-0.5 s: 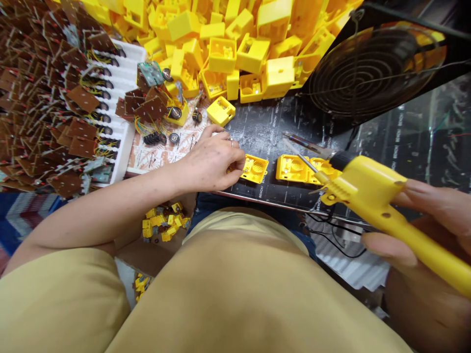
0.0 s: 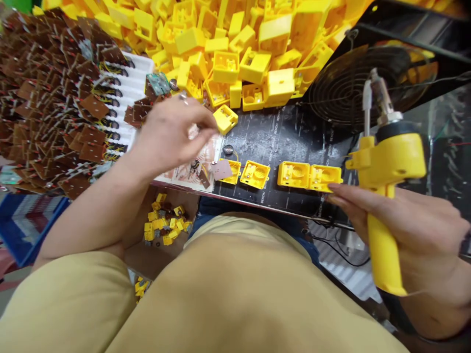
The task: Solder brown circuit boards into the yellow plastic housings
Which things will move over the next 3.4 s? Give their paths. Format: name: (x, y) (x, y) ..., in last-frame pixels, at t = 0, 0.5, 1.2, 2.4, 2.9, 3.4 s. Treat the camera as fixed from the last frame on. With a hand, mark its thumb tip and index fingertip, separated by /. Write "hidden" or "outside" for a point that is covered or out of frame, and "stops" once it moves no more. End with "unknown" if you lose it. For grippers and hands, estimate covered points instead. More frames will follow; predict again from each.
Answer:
yellow soldering gun: (389, 162) (326, 152) (328, 151) (304, 121) (322, 122) (340, 189)
yellow plastic housing: (294, 176) (284, 168) (288, 166) (281, 167) (293, 165) (295, 168)
yellow plastic housing: (225, 120) (229, 120) (259, 139) (263, 161) stops
left hand: (211, 130)/(212, 134) (237, 132)/(229, 120) (264, 136)/(266, 124) (244, 147)/(244, 147) (250, 149)/(254, 151) (251, 148)/(251, 150)
right hand: (331, 198)/(329, 186) (287, 181)/(289, 171) (286, 180)/(294, 169) (271, 159)/(274, 144) (268, 167)/(279, 150) (337, 211)/(367, 179)

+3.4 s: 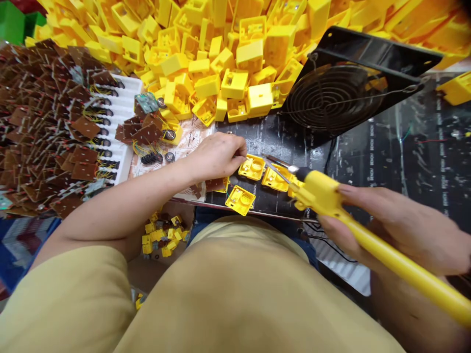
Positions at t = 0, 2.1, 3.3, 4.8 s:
yellow soldering gun: (320, 193) (320, 196) (295, 198) (297, 155)
yellow plastic housing: (276, 177) (276, 177) (276, 177) (263, 176)
yellow plastic housing: (252, 167) (253, 166) (253, 167) (241, 163)
left hand: (239, 157)/(239, 159) (237, 164)/(235, 169) (240, 161)/(235, 168) (223, 160)/(231, 154)
right hand: (320, 213)/(340, 184) (321, 217)/(335, 192) (305, 225)/(319, 222) (264, 192)/(270, 178)

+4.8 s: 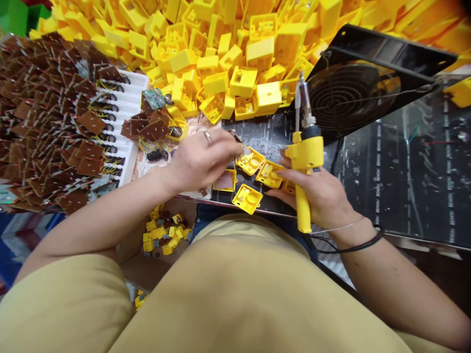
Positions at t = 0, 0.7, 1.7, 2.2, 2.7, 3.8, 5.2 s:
yellow soldering gun: (306, 154) (374, 184) hidden hidden (334, 209) hidden hidden
left hand: (232, 157)/(240, 151) (254, 165)/(251, 171) (254, 171)/(249, 176) (254, 171)/(250, 175) (255, 172)/(252, 176) (261, 161)/(259, 166) (267, 161)/(261, 167)
right hand: (271, 190)/(278, 176) (319, 206)/(317, 201) unknown

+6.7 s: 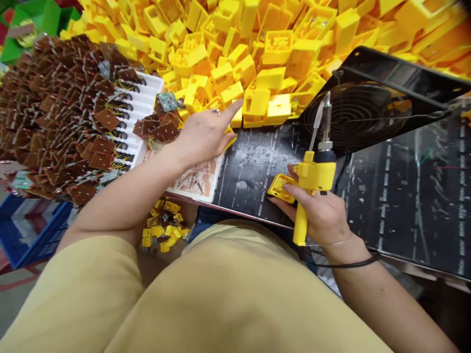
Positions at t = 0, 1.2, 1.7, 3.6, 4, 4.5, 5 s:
yellow soldering gun: (316, 176) (278, 175) (292, 174) (270, 167) (295, 166) (316, 186) (301, 219)
yellow plastic housing: (282, 188) (304, 202) stops
yellow plastic housing: (229, 140) (248, 192) (262, 190) (260, 198) (268, 194) stops
yellow plastic housing: hidden hidden (231, 174) (242, 189) (245, 187) stops
brown circuit board with wires: hidden hidden (208, 136) (173, 79) (218, 139) (217, 143) (217, 143)
bunch of brown circuit boards: (157, 126) (147, 127) (170, 132) stops
left hand: (229, 136)/(237, 118) (196, 133)/(202, 132) (217, 179)/(244, 169) (160, 32)/(157, 48) (233, 172)/(226, 174) (231, 177)/(234, 180) (234, 175)/(237, 177)
right hand: (276, 196)/(279, 187) (254, 208)/(251, 194) (264, 201)/(261, 188) (247, 198)/(246, 188) (252, 201)/(256, 181) (281, 220)/(283, 213) (303, 236)/(307, 220)

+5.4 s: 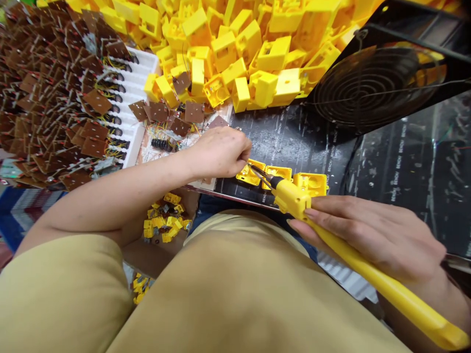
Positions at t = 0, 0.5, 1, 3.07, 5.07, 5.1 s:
yellow soldering gun: (292, 199) (310, 190) (331, 179) hidden (341, 162) (351, 157)
yellow plastic housing: (251, 173) (250, 172) (250, 173) (251, 171) (229, 167) (229, 167)
brown circuit board with wires: (218, 123) (218, 123) (218, 123) (218, 123) (218, 143) (222, 138)
left hand: (236, 160)/(237, 164) (238, 159)/(239, 162) (226, 144)/(208, 151) (231, 167)/(235, 171) (204, 117)/(202, 119) (206, 112)/(204, 113)

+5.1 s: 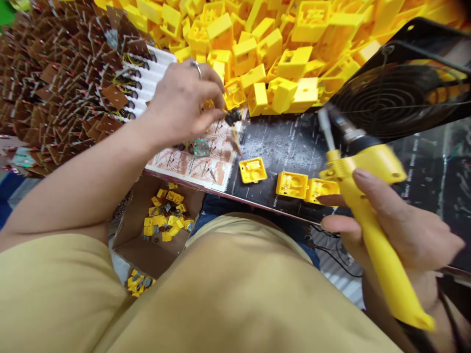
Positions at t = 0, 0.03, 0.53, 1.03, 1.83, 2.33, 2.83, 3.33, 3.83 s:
yellow soldering gun: (368, 172) (380, 167) (324, 161) (322, 157) (359, 179) (375, 233) (325, 213) (347, 217) (377, 203)
yellow plastic housing: (292, 185) (292, 185) (290, 187) (277, 184) (270, 180) (269, 180) (268, 180) (271, 181) (272, 180)
yellow plastic housing: (252, 171) (252, 171) (249, 163) (249, 159) (247, 151) stops
brown circuit board with wires: (234, 145) (240, 140) (261, 147) stops
left hand: (225, 118)/(221, 121) (227, 113)/(225, 115) (243, 157)/(250, 149) (248, 193)/(255, 168) (249, 175)/(246, 179) (256, 176)/(251, 178) (263, 168)/(254, 169) (263, 167)/(253, 169) (263, 174)/(263, 178)
right hand: (321, 200)/(347, 170) (321, 200)/(347, 170) (286, 195)/(291, 183) (272, 195)/(285, 184) (308, 203)/(315, 202) (376, 257)/(408, 218) (332, 235)/(332, 237) (348, 244)/(352, 243) (336, 242)/(401, 202)

